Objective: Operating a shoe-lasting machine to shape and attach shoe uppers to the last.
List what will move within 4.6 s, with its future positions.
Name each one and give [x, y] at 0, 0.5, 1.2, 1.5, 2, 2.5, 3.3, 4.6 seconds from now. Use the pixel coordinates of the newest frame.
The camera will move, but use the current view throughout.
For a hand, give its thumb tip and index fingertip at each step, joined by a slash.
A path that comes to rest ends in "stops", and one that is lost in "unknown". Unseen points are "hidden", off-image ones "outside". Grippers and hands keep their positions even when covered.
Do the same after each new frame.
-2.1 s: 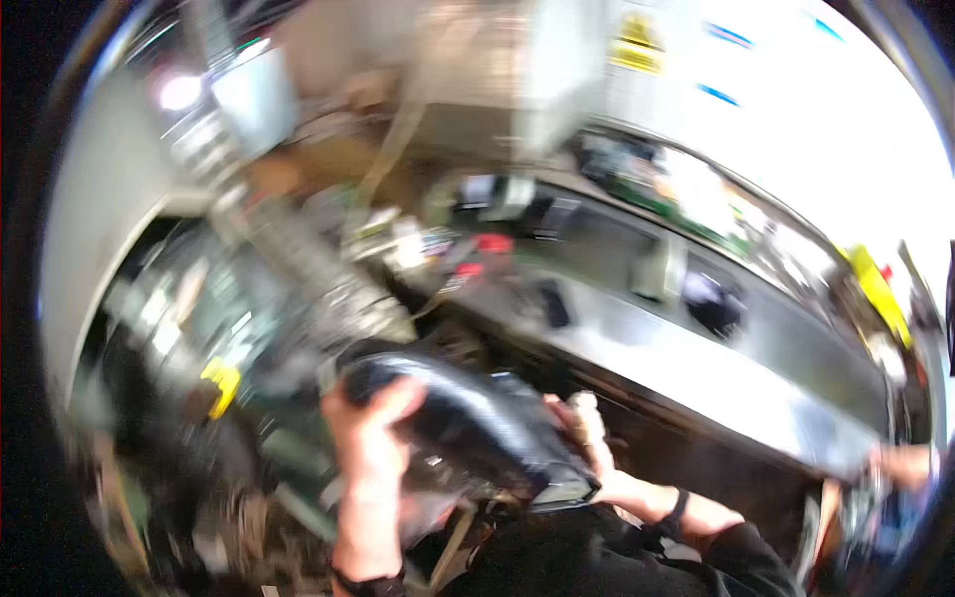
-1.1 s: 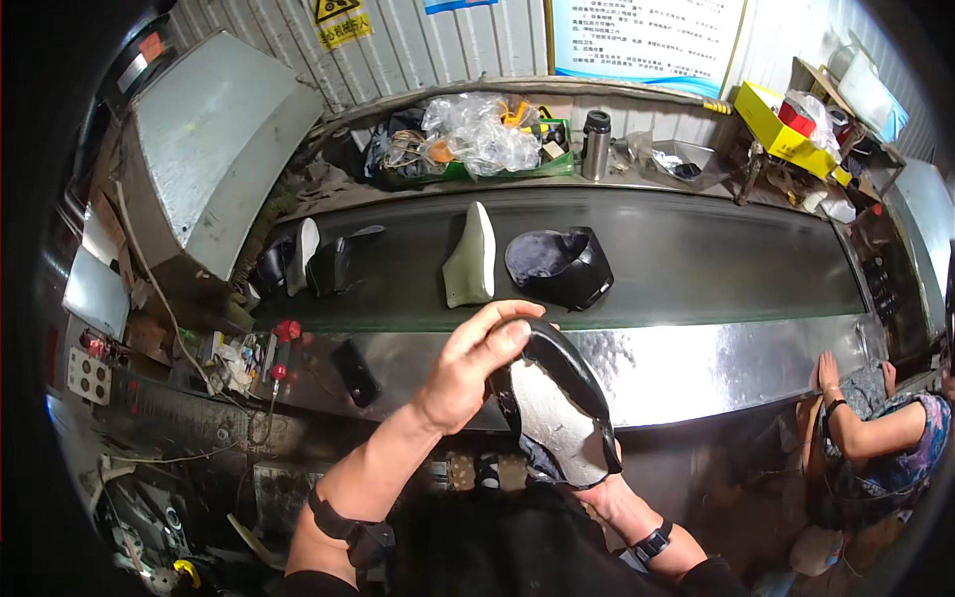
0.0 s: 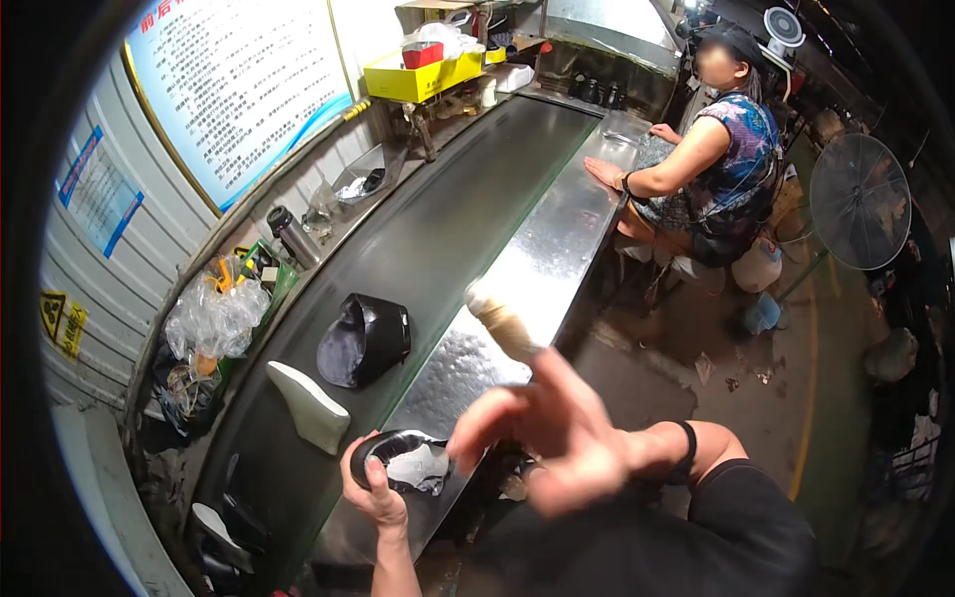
black leather shoe on a last: [403, 461] [410, 447] [420, 428] [418, 441] [430, 451] [426, 447] [417, 479] [556, 218]
black leather shoe upper: [364, 340] [364, 340] [364, 340] [364, 340] [364, 340] [364, 340] [364, 340] [399, 315]
left hand: [372, 460]/[362, 439] [404, 428]/[384, 419] [408, 407]/[393, 392] [415, 433]/[397, 412] [415, 442]/[386, 431] [423, 453]/[394, 429] [433, 476]/[388, 450] [371, 458]/[356, 440]
right hand: [533, 504]/[493, 332] [734, 396]/[678, 131] [435, 433]/[417, 355] [425, 448]/[408, 396] [426, 454]/[405, 415] [428, 461]/[404, 409] [438, 494]/[375, 439] [423, 284]/[444, 268]

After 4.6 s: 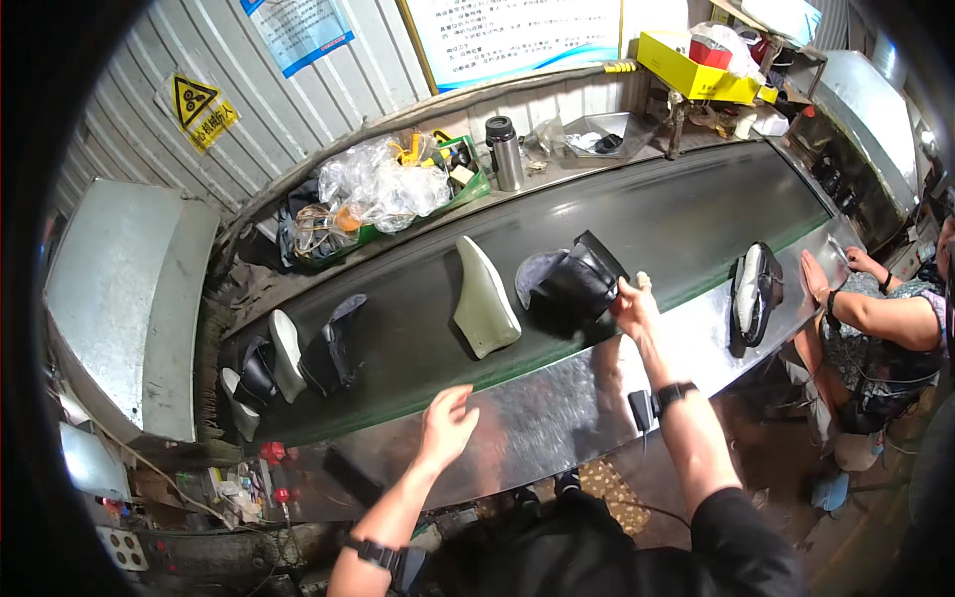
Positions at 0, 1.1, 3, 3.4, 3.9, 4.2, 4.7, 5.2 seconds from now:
black leather shoe upper: [571, 285] [629, 395] [543, 448] [504, 486] [426, 591] outside outside outside
pale green shoe last: [485, 300] [504, 405] [590, 482] [564, 523] outside outside outside outside
left hand: [474, 412]/[470, 388] [489, 444]/[497, 404] [513, 402]/[488, 397] [423, 466]/[414, 460] outside outside outside outside
right hand: [619, 277]/[642, 271] [690, 424]/[676, 423] [589, 499]/[592, 449] [547, 473]/[524, 427] [410, 586]/[389, 574] outside outside outside

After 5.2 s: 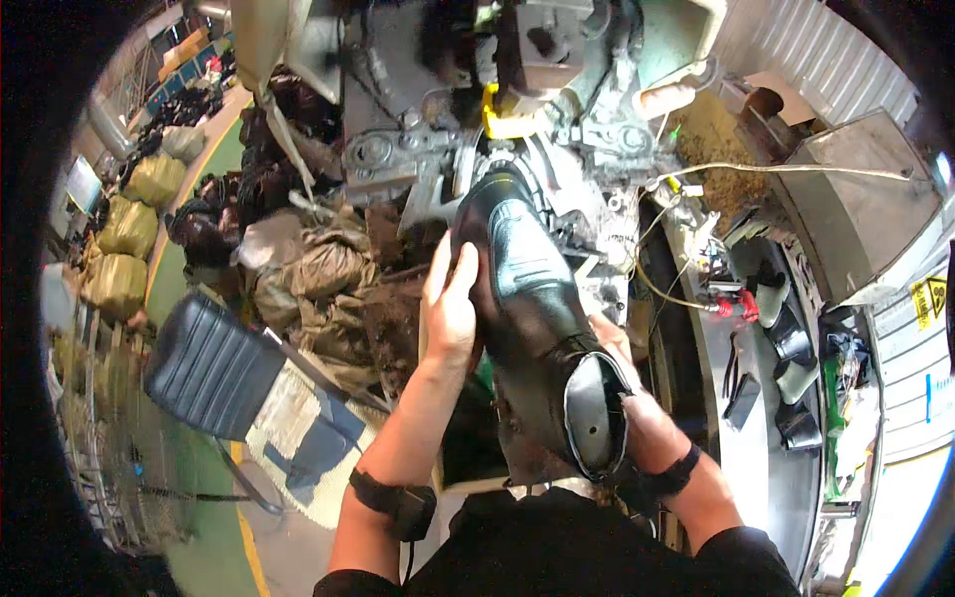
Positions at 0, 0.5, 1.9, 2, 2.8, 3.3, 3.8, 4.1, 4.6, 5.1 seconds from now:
black leather shoe upper: [530, 306] [522, 240] [513, 250] [514, 251] [510, 239] [510, 242] [514, 246] [533, 238] stops
pale green shoe last: [592, 410] [553, 316] [544, 329] [544, 328] [536, 323] [537, 318] [542, 322] [557, 305] stops
left hand: [462, 253]/[460, 230] [476, 252]/[494, 251] [464, 262]/[480, 263] [465, 262]/[480, 262] [468, 256]/[484, 272] [465, 255]/[479, 268] [463, 254]/[480, 268] [445, 259]/[460, 271] [493, 362]/[483, 364] [499, 413]/[476, 380]
right hand: [594, 328]/[569, 304] [558, 272]/[562, 258] [547, 271]/[544, 258] [546, 270]/[545, 259] [554, 259]/[551, 246] [548, 261]/[547, 252] [546, 266]/[537, 256] [581, 258]/[582, 249] [531, 317]/[587, 238] unknown

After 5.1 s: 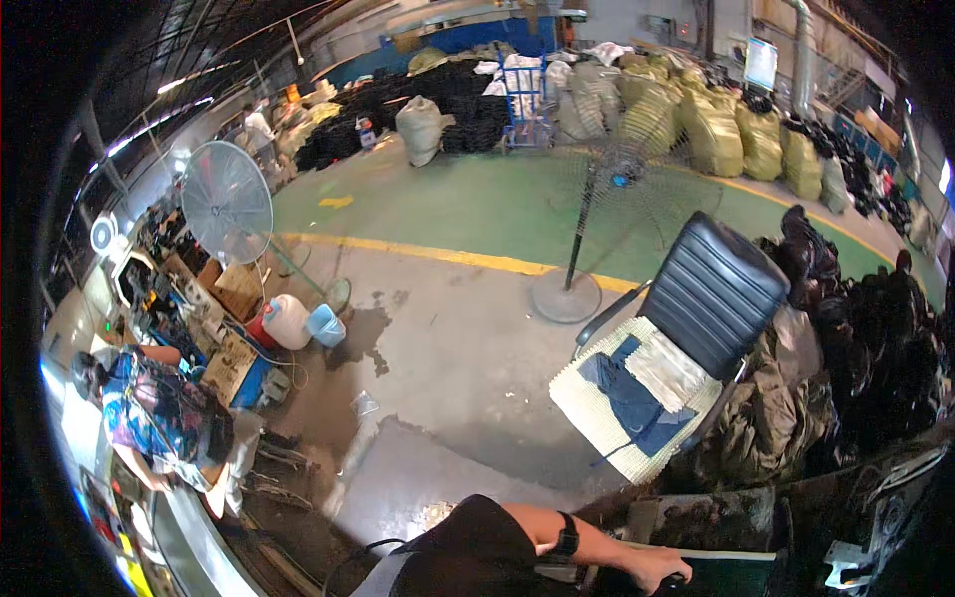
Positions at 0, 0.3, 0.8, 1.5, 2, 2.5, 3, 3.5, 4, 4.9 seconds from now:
black leather shoe on a last: [671, 584] [691, 510] [769, 547] hidden outside hidden hidden hidden hidden hidden
left hand: outside/[690, 586] [685, 535]/[706, 499] [756, 431]/[765, 439] unknown

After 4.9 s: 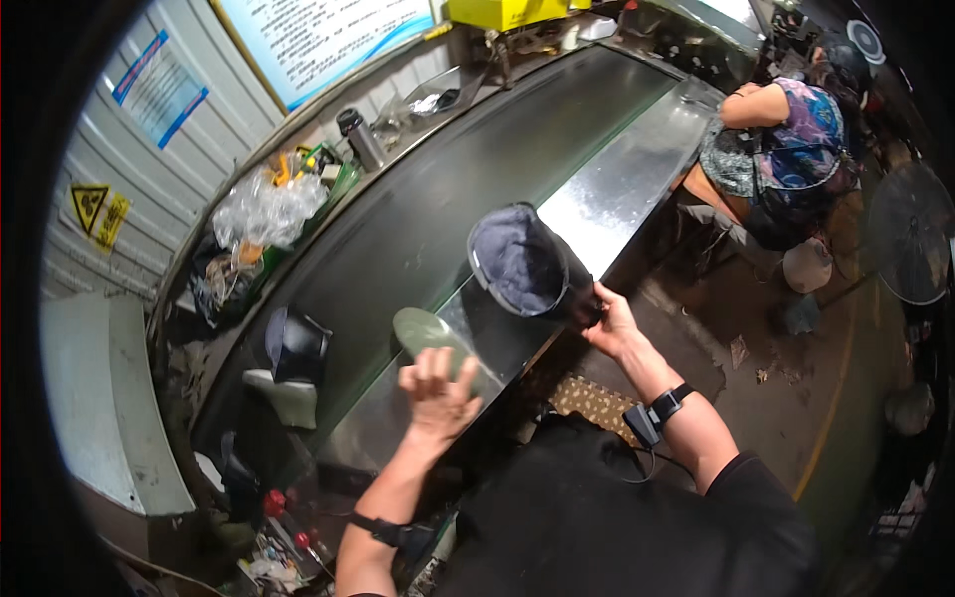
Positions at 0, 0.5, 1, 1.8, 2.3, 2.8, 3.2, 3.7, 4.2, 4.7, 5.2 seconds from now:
black leather shoe upper: [531, 269] [512, 321] [453, 376] [482, 389] [456, 425] [431, 558] outside outside outside outside outside
pale green shoe last: [428, 343] [479, 367] [505, 387] [546, 416] [530, 446] [527, 535] outside outside outside outside outside
left hand: [474, 396]/[472, 363] [399, 336]/[434, 335] [401, 339]/[404, 339] [448, 352]/[413, 363] [396, 392]/[399, 400] [343, 582]/[348, 573] outside outside outside outside outside
right hand: [596, 282]/[588, 291] [584, 304]/[580, 277] [533, 436]/[546, 365] [544, 431]/[536, 372] [579, 459]/[514, 377] [407, 520]/[371, 498] outside outside outside outside outside

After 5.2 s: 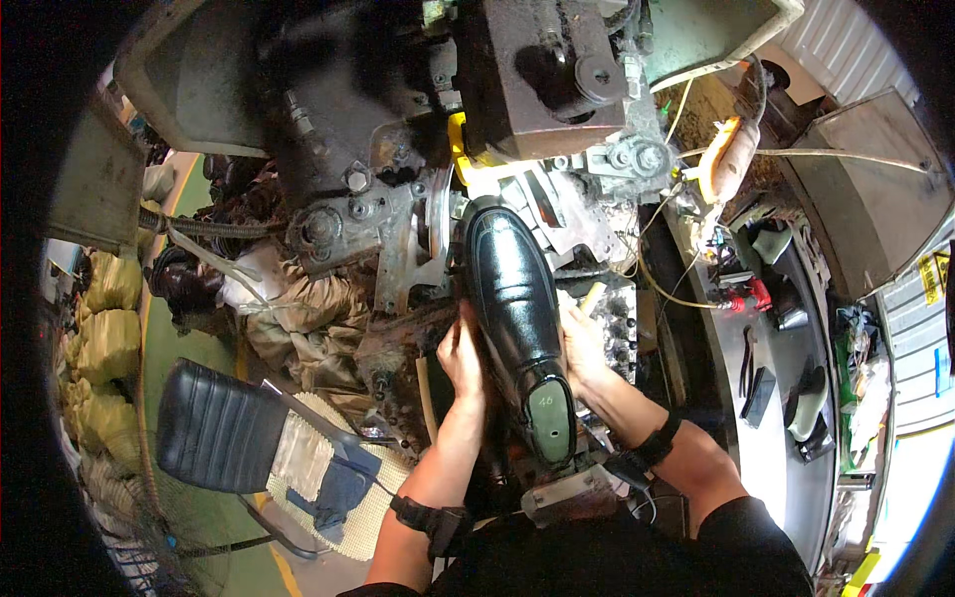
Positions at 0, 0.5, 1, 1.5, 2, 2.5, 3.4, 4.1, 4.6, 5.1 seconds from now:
black leather shoe upper: hidden hidden [487, 462] [536, 513] [764, 495] outside stops
black leather shoe upper: [515, 310] [517, 304] [533, 318] [533, 318] hidden hidden hidden hidden hidden [751, 451]
pale green shoe last: [551, 418] [572, 381] [564, 405] hidden hidden hidden hidden hidden hidden hidden
left hand: [457, 309]/[478, 314] [521, 413]/[497, 371] [490, 496]/[477, 458] [335, 414]/[345, 352] [754, 469]/[748, 460] unknown
right hand: [556, 302]/[546, 293] [544, 393]/[581, 311] [556, 426]/[612, 332] [586, 582]/[642, 566] [806, 544]/[810, 538] [792, 575]/[782, 574] [659, 591]/[679, 582] [668, 592]/[680, 588] [746, 557]/[756, 559] [788, 517]/[792, 496]

